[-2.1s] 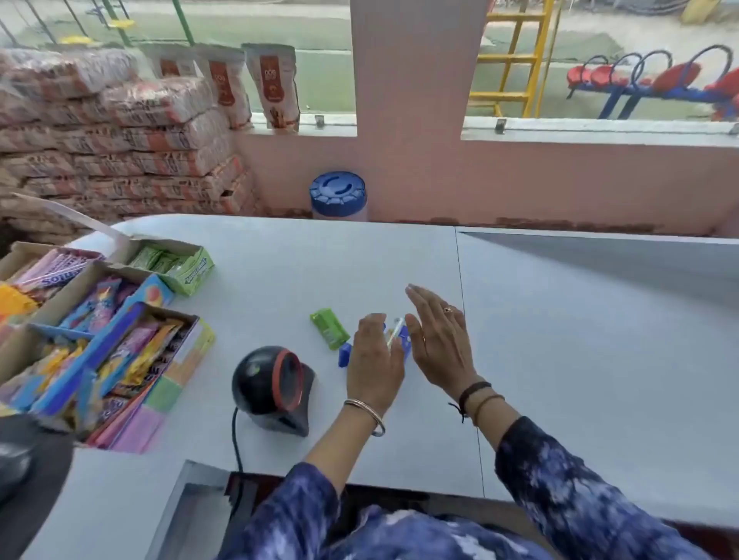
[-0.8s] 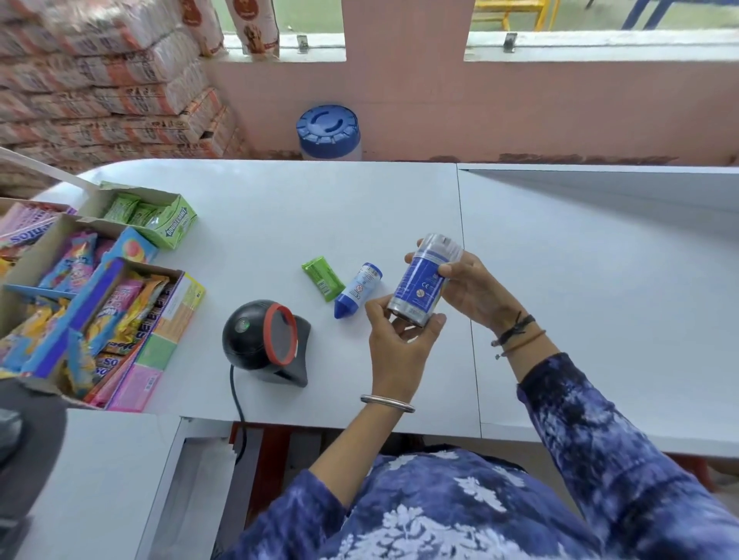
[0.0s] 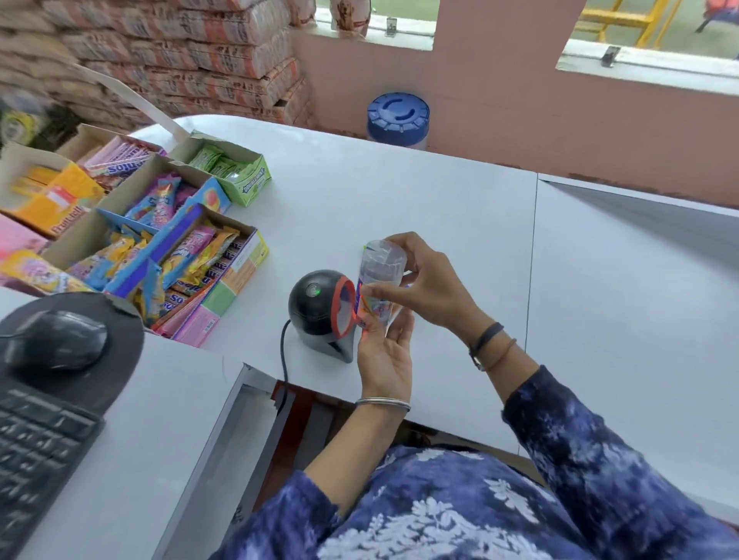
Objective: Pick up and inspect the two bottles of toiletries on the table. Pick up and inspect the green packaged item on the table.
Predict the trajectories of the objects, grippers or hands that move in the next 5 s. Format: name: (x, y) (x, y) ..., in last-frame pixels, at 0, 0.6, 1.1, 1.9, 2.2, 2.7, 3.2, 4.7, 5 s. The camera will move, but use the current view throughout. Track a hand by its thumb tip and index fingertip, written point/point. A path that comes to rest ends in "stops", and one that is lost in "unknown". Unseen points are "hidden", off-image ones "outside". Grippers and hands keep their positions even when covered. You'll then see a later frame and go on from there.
white bottle with blue label and clear cap: (380, 281) (496, 236) (486, 231) stops
small bottle with blue cap: (387, 319) (420, 280) (448, 297) (485, 267) (409, 294) (428, 288) (505, 267) (512, 253) (512, 253)
small green packet: (384, 262) (384, 262) (384, 262) (384, 262) (384, 262) (384, 262) (391, 253) (400, 313) (470, 298)
left hand: (364, 307)/(378, 285) (418, 301)/(399, 276) (444, 304)/(443, 277) (490, 304)/(463, 284) (396, 318)/(397, 302) (407, 313)/(408, 311) (399, 275)/(376, 258) (390, 311)/(396, 302) (450, 311)/(453, 275)
right hand: (363, 288)/(382, 247) (480, 236)/(511, 214) (448, 273)/(448, 270) (493, 251)/(497, 236) (407, 292)/(421, 269) (418, 284)/(438, 261) (495, 268)/(521, 249) (406, 335)/(416, 328) (494, 321)/(497, 320)

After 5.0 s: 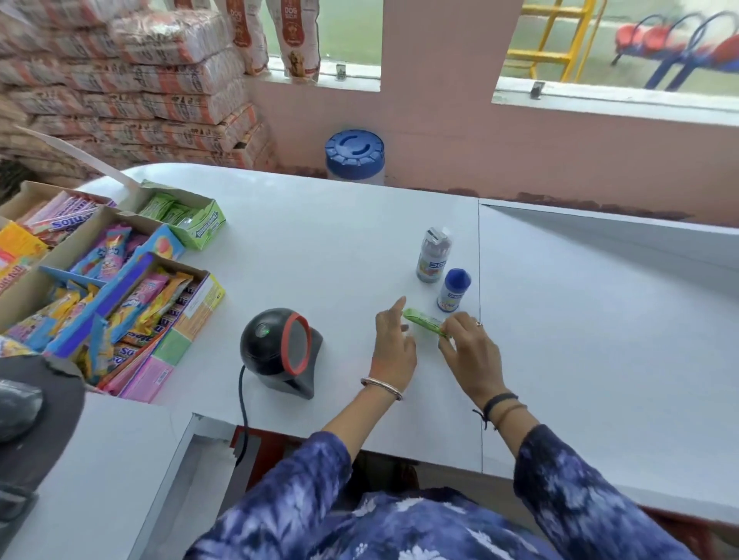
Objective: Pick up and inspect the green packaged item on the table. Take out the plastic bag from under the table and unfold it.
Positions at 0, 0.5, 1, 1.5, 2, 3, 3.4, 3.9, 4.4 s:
small green packet: (424, 321) (436, 299) stops
white plastic bag with red print: hidden hidden outside outside outside (404, 142) (431, 186) (436, 170) (447, 165)
left hand: (405, 336)/(405, 301) (419, 333)/(414, 307) outside/(244, 543) outside outside (404, 127)/(419, 129) (418, 184)/(419, 185) (378, 194)/(379, 194) (416, 170)/(414, 168)
right hand: (447, 341)/(449, 340) (450, 332)/(442, 313) (276, 518)/(268, 502) outside outside (430, 113)/(446, 123) (431, 181)/(438, 186) (505, 136)/(505, 129) (456, 124)/(469, 111)

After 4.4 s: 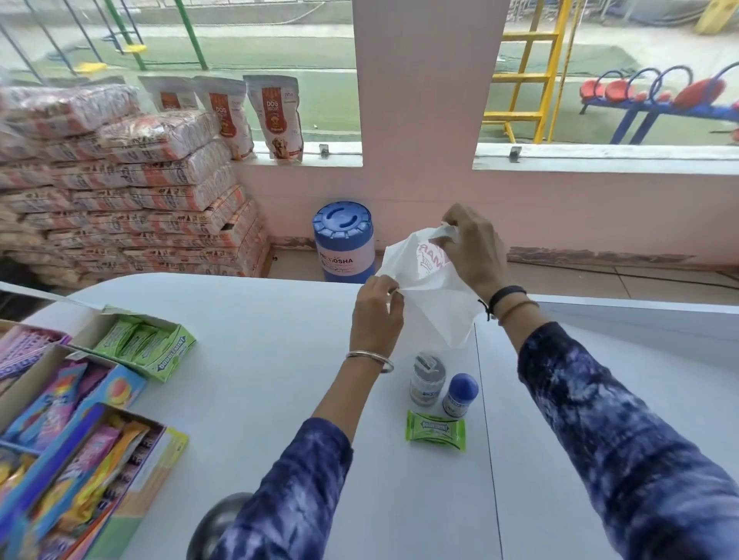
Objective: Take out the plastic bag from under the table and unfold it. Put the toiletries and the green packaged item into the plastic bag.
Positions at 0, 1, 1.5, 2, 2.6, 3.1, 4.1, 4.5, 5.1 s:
white bottle with blue label and clear cap: (426, 380) (426, 380) (424, 381) (430, 315) (427, 323) stops
small bottle with blue cap: (460, 395) (460, 395) (460, 395) (460, 395) (461, 398) (400, 328) (400, 334) (400, 334) (409, 340)
small green packet: (435, 431) (435, 431) (435, 431) (435, 431) (435, 431) (435, 431) (414, 356) (413, 359) (428, 356)
white plastic bag with red print: (431, 285) (416, 282) (429, 299) (416, 303) (416, 317) (411, 309) (414, 322) (411, 318) (420, 312)
left hand: (397, 291)/(395, 288) (381, 286)/(379, 287) (402, 309)/(399, 312) (398, 316)/(399, 315) (388, 318)/(390, 313) (379, 319)/(381, 314) (386, 329)/(388, 326) (391, 328)/(395, 326) (399, 311)/(402, 310)
right hand: (436, 239)/(448, 227) (468, 318)/(454, 270) (431, 384)/(424, 352) (432, 298)/(441, 283) (458, 404)/(461, 378) (407, 324)/(410, 312) (414, 363)/(414, 367) (435, 348)/(444, 346) (477, 288)/(468, 305)

